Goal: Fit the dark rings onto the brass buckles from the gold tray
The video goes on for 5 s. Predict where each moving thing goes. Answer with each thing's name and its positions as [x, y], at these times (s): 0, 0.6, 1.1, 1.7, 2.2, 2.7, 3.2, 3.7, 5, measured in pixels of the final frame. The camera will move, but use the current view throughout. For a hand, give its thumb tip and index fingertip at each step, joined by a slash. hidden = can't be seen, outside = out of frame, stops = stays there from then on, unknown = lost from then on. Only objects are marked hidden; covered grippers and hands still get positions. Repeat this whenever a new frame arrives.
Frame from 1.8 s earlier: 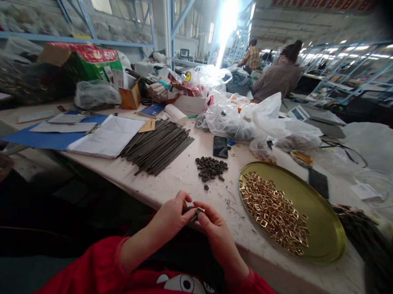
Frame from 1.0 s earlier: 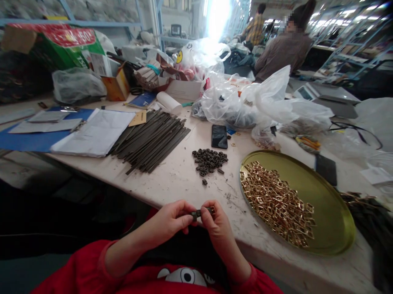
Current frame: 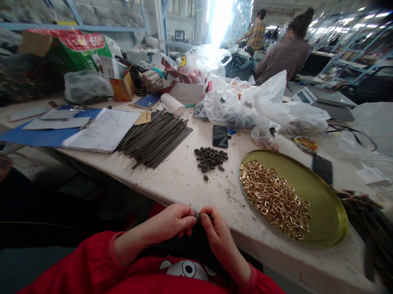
dark strap with ring and brass buckle: [196, 217] [197, 210] [198, 216] [203, 205] [206, 201] [205, 211] [191, 185] [191, 183] [188, 183]
dark flat strap: hidden hidden hidden hidden hidden hidden hidden [180, 137] [189, 187]
left hand: [198, 220]/[192, 231] [194, 211]/[191, 218] [196, 217]/[192, 227] [201, 205]/[196, 211] [202, 199]/[198, 208] [205, 213]/[201, 223] [192, 169]/[189, 171] [179, 144]/[178, 144] [193, 189]/[198, 188]
right hand: [204, 215]/[201, 219] [209, 207]/[204, 206] [206, 213]/[203, 215] [204, 210]/[202, 206] [214, 202]/[209, 201] [211, 213]/[203, 204] [214, 194]/[217, 187] [219, 191]/[221, 184] [212, 169]/[211, 168]

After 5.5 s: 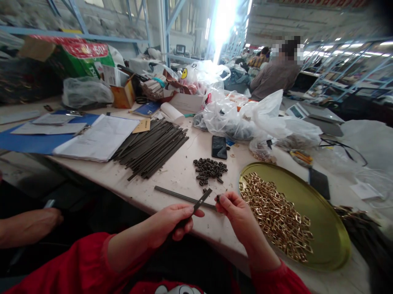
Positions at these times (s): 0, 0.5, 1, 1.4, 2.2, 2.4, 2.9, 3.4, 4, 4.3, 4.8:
dark flat strap: [192, 211] [198, 212] [197, 214] [200, 218] [208, 222] [208, 205] [211, 203] [196, 214] [191, 209] [195, 211] [196, 213]
small dark ring: [217, 198] [218, 207] [215, 210] [214, 214] hidden hidden hidden hidden hidden hidden hidden
brass buckle: hidden hidden hidden hidden hidden [248, 194] [238, 197] [207, 220] [202, 217] [202, 219] [204, 221]
left hand: [196, 208]/[203, 215] [192, 216]/[198, 204] [192, 217]/[195, 214] [200, 220]/[196, 234] [208, 221]/[208, 210] [208, 207]/[206, 213] [215, 208]/[213, 214] [206, 222]/[200, 226] [201, 214]/[197, 220] [201, 218]/[200, 221] [202, 220]/[203, 223]
right hand: [220, 196]/[221, 199] [222, 206]/[221, 203] [218, 210]/[218, 207] [218, 214]/[217, 211] [222, 216]/[218, 212] [248, 196]/[248, 197] [239, 201]/[239, 203] [213, 218]/[208, 213] [207, 216]/[205, 216] [205, 218]/[206, 222] [204, 225]/[206, 228]

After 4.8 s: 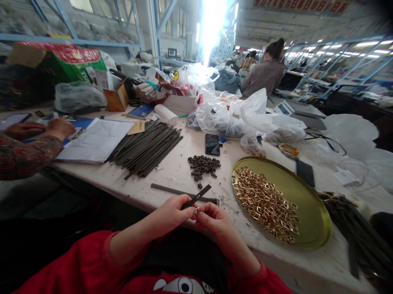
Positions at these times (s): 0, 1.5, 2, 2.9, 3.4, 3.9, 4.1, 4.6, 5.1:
dark flat strap: [190, 203] [199, 210] [197, 208] [193, 213] stops
left hand: [196, 209]/[197, 212] [200, 218]/[198, 218] [199, 210]/[191, 214] [197, 211]/[187, 216] [198, 213]/[195, 218] [198, 207]/[199, 210] [196, 207]/[196, 214] [194, 210]/[193, 213] [195, 210]/[193, 214]
right hand: [197, 212]/[199, 216] [201, 211]/[200, 212] [201, 210]/[197, 211] [200, 216]/[197, 218] [201, 214]/[203, 212] [201, 215]/[196, 204] [204, 214]/[197, 203] [204, 209]/[203, 204] [203, 216]/[197, 211]

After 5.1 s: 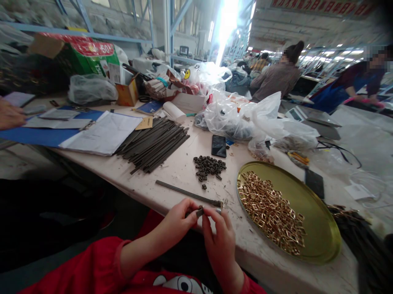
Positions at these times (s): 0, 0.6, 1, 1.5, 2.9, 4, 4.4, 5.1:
dark flat strap: [198, 213] [198, 217] [202, 210] [194, 198] [200, 203] [200, 199] [201, 209] [202, 217]
brass buckle: [201, 210] [204, 211] [208, 209] [199, 198] [203, 202] [203, 198] [204, 206] [208, 217]
left hand: [200, 211]/[197, 215] [202, 213]/[201, 217] [206, 214]/[213, 205] [200, 202]/[200, 201] [200, 204]/[199, 210] [197, 200]/[203, 200] [201, 211]/[209, 206] [203, 209]/[198, 216]
right hand: [207, 218]/[202, 212] [207, 218]/[206, 213] [210, 208]/[211, 201] [202, 192]/[201, 190] [205, 203]/[206, 202] [203, 201]/[206, 202] [208, 208]/[207, 201] [204, 217]/[203, 212]

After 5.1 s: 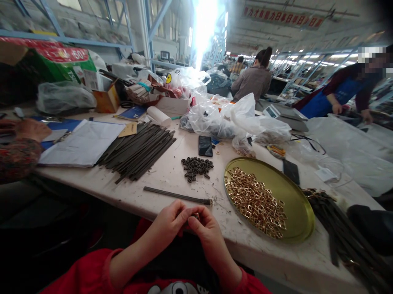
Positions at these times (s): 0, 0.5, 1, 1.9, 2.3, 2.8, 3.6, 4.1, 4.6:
dark flat strap: [190, 217] [193, 213] [190, 226] [190, 225] [192, 227] [195, 227] [189, 225] [191, 219] [195, 231]
small dark ring: hidden hidden hidden hidden hidden hidden [194, 225] [194, 219] [200, 232]
brass buckle: [196, 216] [201, 213] [201, 223] [203, 224] [204, 226] [205, 229] [200, 225] [199, 217] [205, 232]
left hand: [191, 209]/[187, 217] [193, 216]/[190, 217] [185, 228]/[184, 228] [192, 228]/[190, 228] [194, 226]/[193, 228] [193, 229]/[194, 220] [190, 228]/[184, 234] [192, 221]/[188, 231] [194, 233]/[191, 243]
right hand: [192, 217]/[192, 213] [191, 216]/[194, 210] [192, 225]/[194, 221] [195, 225]/[196, 226] [196, 226]/[195, 228] [197, 230]/[193, 213] [207, 220]/[199, 218] [202, 214]/[198, 217] [191, 239]/[189, 233]

